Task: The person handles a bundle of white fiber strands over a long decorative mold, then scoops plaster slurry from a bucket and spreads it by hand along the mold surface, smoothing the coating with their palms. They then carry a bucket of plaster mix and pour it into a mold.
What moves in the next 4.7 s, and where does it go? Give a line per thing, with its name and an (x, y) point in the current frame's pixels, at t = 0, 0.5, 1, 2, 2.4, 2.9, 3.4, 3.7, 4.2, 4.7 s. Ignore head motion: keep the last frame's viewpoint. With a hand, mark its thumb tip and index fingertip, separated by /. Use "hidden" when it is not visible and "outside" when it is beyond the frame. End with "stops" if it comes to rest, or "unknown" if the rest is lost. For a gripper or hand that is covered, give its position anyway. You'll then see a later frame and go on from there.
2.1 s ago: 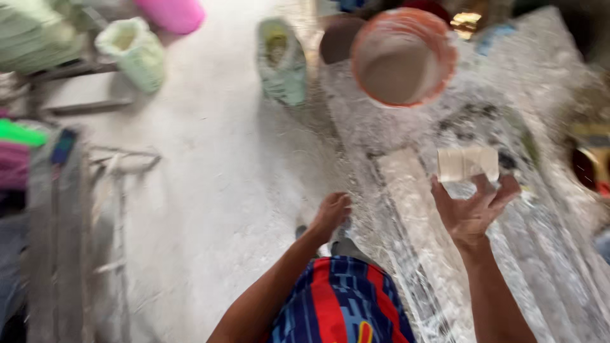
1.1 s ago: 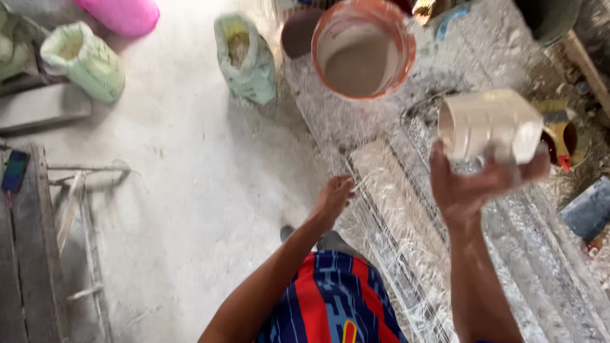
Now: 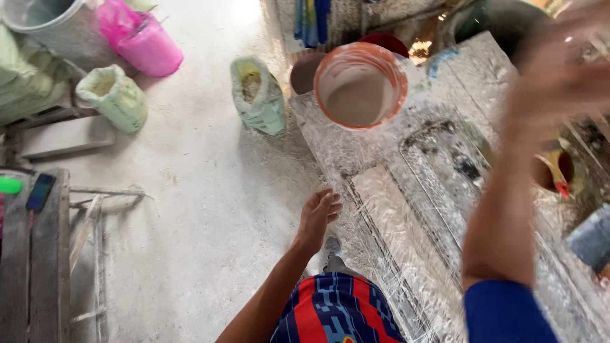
cream plastic scoop cut from a jug: hidden outside (411, 52) (440, 95) (440, 95) (440, 95) hidden hidden hidden hidden
left hand: (329, 193)/(334, 189) (310, 190)/(313, 185) (330, 161)/(329, 158) (341, 203)/(335, 197) (333, 219)/(329, 215) (335, 224)/(330, 220) (343, 252)/(341, 245) (379, 288)/(373, 275) outside outside

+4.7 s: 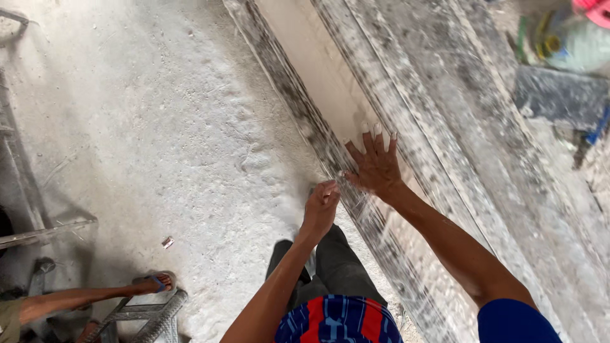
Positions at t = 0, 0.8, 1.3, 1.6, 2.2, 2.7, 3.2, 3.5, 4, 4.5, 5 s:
left hand: (338, 189)/(335, 180) outside/(414, 331) outside outside outside outside outside (433, 324)/(425, 308) (336, 204)/(338, 197) (274, 77)/(281, 79) outside
right hand: (344, 173)/(348, 139) outside/(448, 310) outside outside outside outside outside outside (490, 340)/outside (429, 228)/(432, 266) (351, 105)/(356, 147)

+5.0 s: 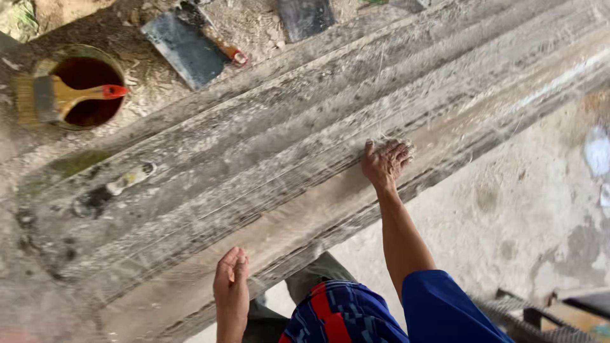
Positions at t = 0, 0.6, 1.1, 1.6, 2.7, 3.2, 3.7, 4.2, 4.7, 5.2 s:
left hand: (241, 258)/(238, 249) outside/(154, 328) outside outside (136, 338)/(129, 330) (142, 340)/(140, 329) (154, 336)/(171, 317) (175, 314)/(172, 311) (161, 332)/(180, 318) (238, 286)/(253, 276)
right hand: (369, 139)/(400, 136) (220, 227)/(261, 217) (125, 305)/(166, 276) (103, 342)/(132, 303) (135, 304)/(145, 302) outside/(146, 328) (202, 336)/(207, 314) outside/(168, 333) (188, 328)/(199, 310) (255, 285)/(267, 270)

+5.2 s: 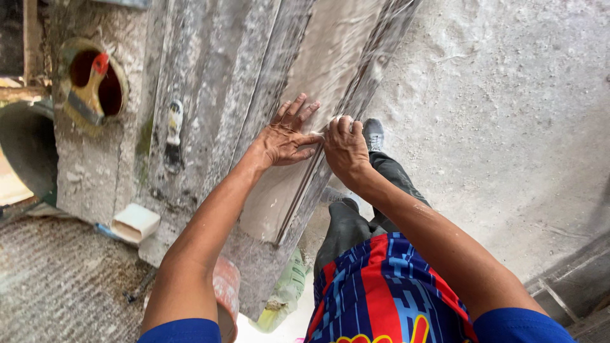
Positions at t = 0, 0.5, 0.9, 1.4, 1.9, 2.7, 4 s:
left hand: (316, 153)/(327, 137) (339, 105)/(346, 91) (324, 145)/(328, 133) (358, 80)/(367, 65) outside outside outside
right hand: (330, 142)/(332, 122) (370, 113)/(370, 99) (342, 134)/(338, 104) (408, 35)/(397, 5) outside outside outside

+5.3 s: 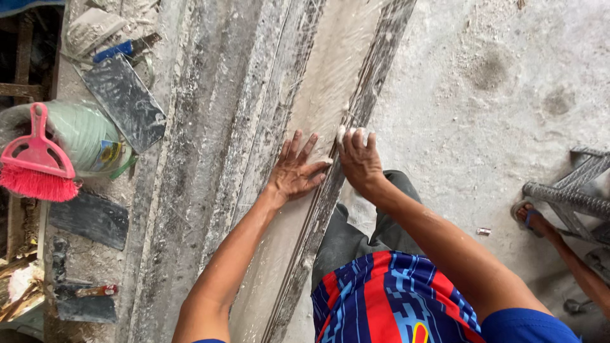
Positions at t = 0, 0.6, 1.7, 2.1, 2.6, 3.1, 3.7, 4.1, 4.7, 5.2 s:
left hand: (330, 178)/(335, 159) (383, 24)/(381, 19) outside outside outside outside outside outside outside outside
right hand: (346, 153)/(339, 126) (391, 35)/(393, 13) outside outside outside outside outside outside outside outside

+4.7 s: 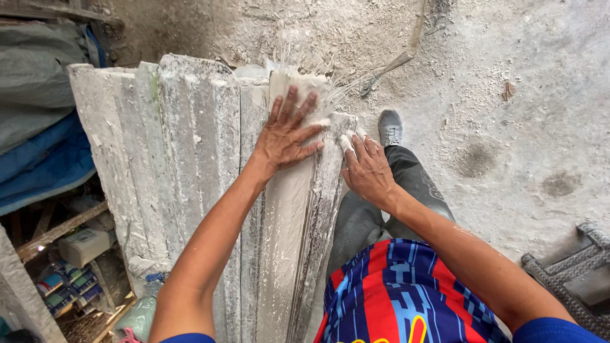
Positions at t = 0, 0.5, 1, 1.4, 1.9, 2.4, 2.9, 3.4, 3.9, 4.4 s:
left hand: (325, 143)/(330, 115) (324, 140)/(331, 107) (321, 102)/(319, 84) (303, 137)/(294, 115) (331, 156)/(315, 131) (332, 137)/(317, 112) (321, 137)/(296, 114) (316, 198)/(290, 185) (313, 217)/(289, 202) (308, 147)/(298, 136)
right hand: (338, 165)/(341, 139) (346, 152)/(352, 130) (350, 141)/(358, 117) (319, 148)/(315, 116) (320, 155)/(298, 126) (321, 136)/(299, 100) (318, 15)/(298, 62) (272, 116)/(259, 70) (271, 84)/(255, 27) (388, 3)/(394, 17)

